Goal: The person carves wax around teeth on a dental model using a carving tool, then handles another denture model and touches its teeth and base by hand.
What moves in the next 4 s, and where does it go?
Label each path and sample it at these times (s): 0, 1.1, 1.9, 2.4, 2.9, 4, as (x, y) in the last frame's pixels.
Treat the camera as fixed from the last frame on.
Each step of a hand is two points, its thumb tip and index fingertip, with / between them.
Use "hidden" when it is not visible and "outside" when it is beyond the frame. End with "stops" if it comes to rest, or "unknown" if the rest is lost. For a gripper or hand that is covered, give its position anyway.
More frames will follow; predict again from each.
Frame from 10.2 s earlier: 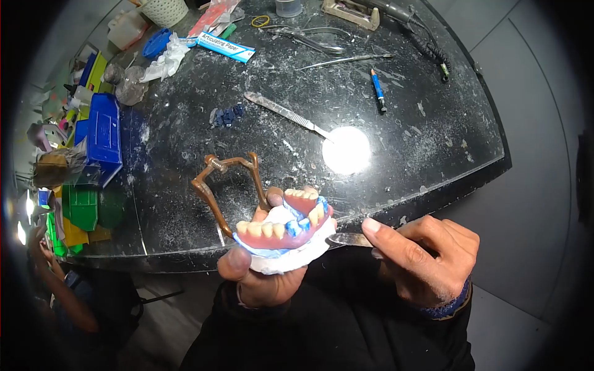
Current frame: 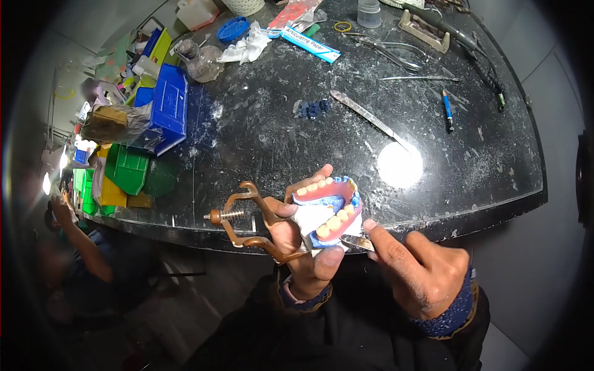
white and blue plaster dental cast on brass articulator frame: (311, 218) (359, 236) (337, 225) (340, 213) (338, 215) (328, 226)
pink U-shaped lower denture: (334, 210) (353, 242) (338, 234) (341, 216) (340, 214) (328, 239)
metal wax carving knife: hidden (378, 284) (387, 242) (412, 237) (374, 233) (384, 242)
left hand: (341, 250)/(294, 195) (286, 222)/(375, 194) (269, 218)/(360, 191) (279, 208)/(358, 177) (277, 214)/(354, 175) (254, 217)/(355, 190)

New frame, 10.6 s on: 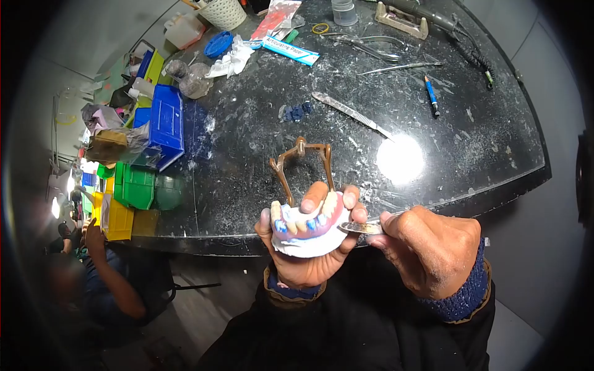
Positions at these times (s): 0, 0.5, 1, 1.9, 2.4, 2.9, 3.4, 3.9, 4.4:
white and blue plaster dental cast on brass articulator frame: (307, 223) (308, 227) (311, 210) (311, 214) (303, 213) (308, 209) (310, 210) (308, 209) (295, 224)
pink U-shaped lower denture: (306, 224) (307, 232) (311, 205) (316, 207) (316, 200) (319, 197) (324, 200) (322, 201) (296, 219)
metal wax carving knife: (366, 228) (359, 234) (386, 224) (357, 220) (350, 223) (351, 217) (354, 225) (348, 226) (355, 230)
left hand: (269, 206)/(307, 211) (269, 216)/(307, 217) (261, 208)/(315, 195) (268, 224)/(316, 195) (283, 228)/(302, 195) (304, 229)/(309, 195) (308, 226)/(303, 193) (307, 233)/(305, 194) (250, 218)/(297, 206)
right hand: (383, 228)/(397, 218) (377, 233)/(391, 226) (395, 236)/(412, 226) (361, 238)/(369, 226) (367, 235)/(376, 218) (360, 236)/(364, 222) (376, 230)/(380, 213) (373, 229)/(376, 213) (393, 217)/(394, 198)

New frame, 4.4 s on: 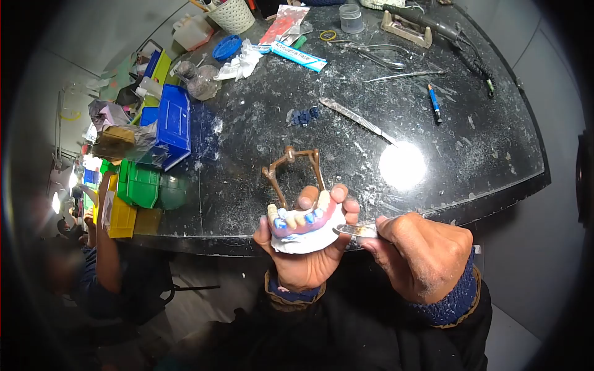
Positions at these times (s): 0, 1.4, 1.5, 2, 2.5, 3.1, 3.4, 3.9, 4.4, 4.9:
white and blue plaster dental cast on brass articulator frame: (303, 224) (305, 218) (305, 217) (302, 224) (268, 202) (241, 200) (237, 187) (210, 187) (224, 177) (210, 192)
pink U-shaped lower denture: (303, 220) (307, 209) (308, 207) (339, 165) (436, 102) (436, 102) (436, 102) (436, 102) (436, 102) hidden
metal wax carving knife: (360, 231) (343, 223) (345, 222) (353, 213) (410, 152) (378, 175) (378, 175) (378, 175) (378, 175) hidden
left hand: (259, 217)/(305, 206) (261, 223)/(307, 208) (264, 224)/(307, 210) (274, 224)/(316, 204) (282, 208)/(295, 191) (300, 218)/(257, 182) (278, 209)/(260, 167) (250, 209)/(230, 174) (269, 207)/(249, 176) (256, 228)/(238, 206)
right hand: (397, 219)/(398, 200) (400, 209)/(397, 188) (400, 209)/(397, 188) (395, 211)/(389, 190) (411, 176)/(398, 156) (372, 172)/(348, 158) (335, 162)/(305, 149) (371, 99)/(348, 76) (473, 109)/(475, 97) (232, 212)/(199, 195)

